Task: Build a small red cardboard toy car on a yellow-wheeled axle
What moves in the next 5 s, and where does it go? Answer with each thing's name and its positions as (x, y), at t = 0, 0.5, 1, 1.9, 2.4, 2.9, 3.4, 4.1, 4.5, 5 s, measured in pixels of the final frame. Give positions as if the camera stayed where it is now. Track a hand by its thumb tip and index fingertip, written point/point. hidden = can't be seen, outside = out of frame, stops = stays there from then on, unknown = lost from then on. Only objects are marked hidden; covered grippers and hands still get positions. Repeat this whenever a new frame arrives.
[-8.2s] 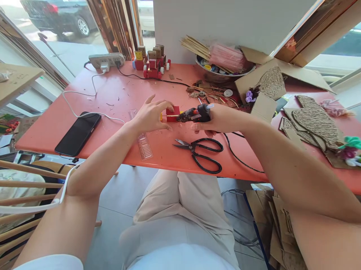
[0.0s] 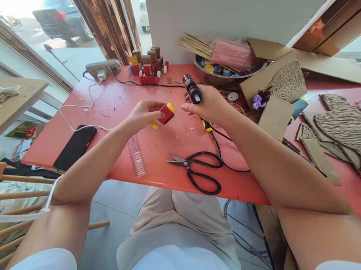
red cardboard toy car with yellow wheels: (164, 115) (168, 107) (170, 117) (171, 119) stops
black hot glue gun: (192, 90) (192, 92) (198, 98) (210, 111) (215, 107) (206, 106) (203, 107) (202, 106) (202, 107) (205, 108)
left hand: (163, 115)/(167, 111) (164, 109)/(167, 99) (165, 124)/(169, 108) (168, 117)/(168, 107) (168, 115)/(171, 111) (169, 110)/(170, 112) stops
right hand: (179, 109)/(185, 101) (173, 115)/(182, 103) unknown

